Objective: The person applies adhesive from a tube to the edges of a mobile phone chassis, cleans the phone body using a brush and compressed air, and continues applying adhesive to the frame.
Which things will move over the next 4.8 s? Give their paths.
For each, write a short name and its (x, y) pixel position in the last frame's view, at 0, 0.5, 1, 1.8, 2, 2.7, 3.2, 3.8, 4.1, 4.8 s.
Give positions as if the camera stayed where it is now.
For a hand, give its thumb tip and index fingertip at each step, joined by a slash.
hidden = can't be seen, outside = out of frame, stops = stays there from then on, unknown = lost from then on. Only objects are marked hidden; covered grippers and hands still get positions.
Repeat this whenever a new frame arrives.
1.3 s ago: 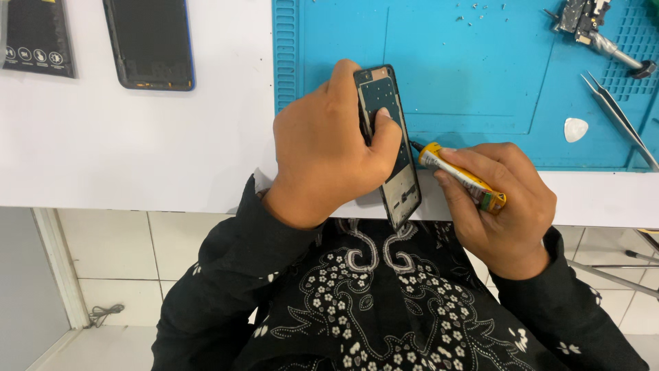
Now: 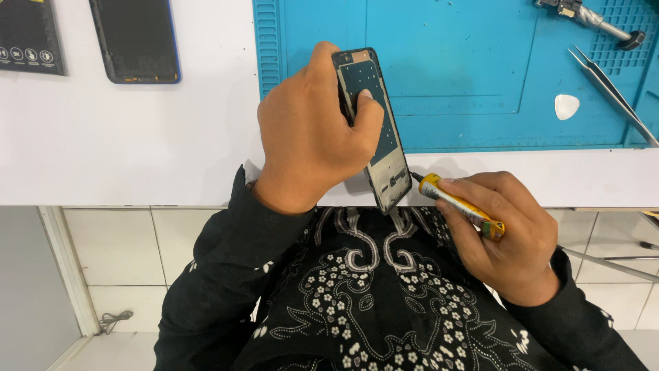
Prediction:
black and silver phone chassis: (374, 131) (374, 130) (330, 80) (346, 102) (347, 87) (349, 90) (351, 94) (355, 97) (357, 98) (366, 109)
yellow adhesive tube: (460, 205) (469, 209) (585, 135) (493, 73) (487, 74) (483, 75) (478, 93) (480, 118) (480, 128) (488, 136)
left hand: (363, 97)/(339, 82) (362, 95)/(343, 80) (304, 86)/(280, 61) (344, 163)/(296, 77) (348, 150)/(300, 60) (353, 155)/(305, 65) (358, 159)/(306, 66) (363, 160)/(308, 67) (366, 163)/(311, 70) (372, 173)/(324, 86)
right hand: (441, 198)/(446, 183) (447, 205)/(447, 184) (549, 130)/(565, 99) (456, 69)/(472, 50) (450, 72)/(468, 50) (447, 70)/(461, 52) (447, 84)/(456, 69) (453, 109)/(463, 93) (456, 119)/(463, 104) (458, 126)/(465, 113)

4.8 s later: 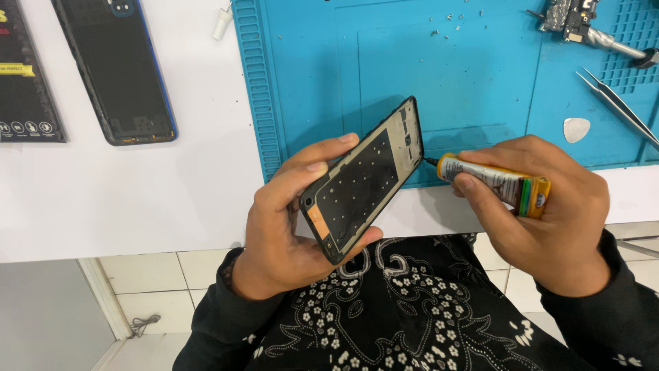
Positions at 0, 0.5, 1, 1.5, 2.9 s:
black and silver phone chassis: (364, 179) (351, 169) (375, 193) (340, 167) (332, 168)
yellow adhesive tube: (491, 182) (598, 136) (563, 156) (481, 128) (409, 120)
left hand: (374, 236)/(320, 169) (331, 266)/(297, 159) (368, 198)/(362, 176) (343, 168)/(302, 90) (332, 167)/(305, 102)
right hand: (460, 171)/(466, 157) (580, 136)/(603, 90) (517, 153)/(536, 127) (436, 125)/(450, 98) (380, 109)/(383, 97)

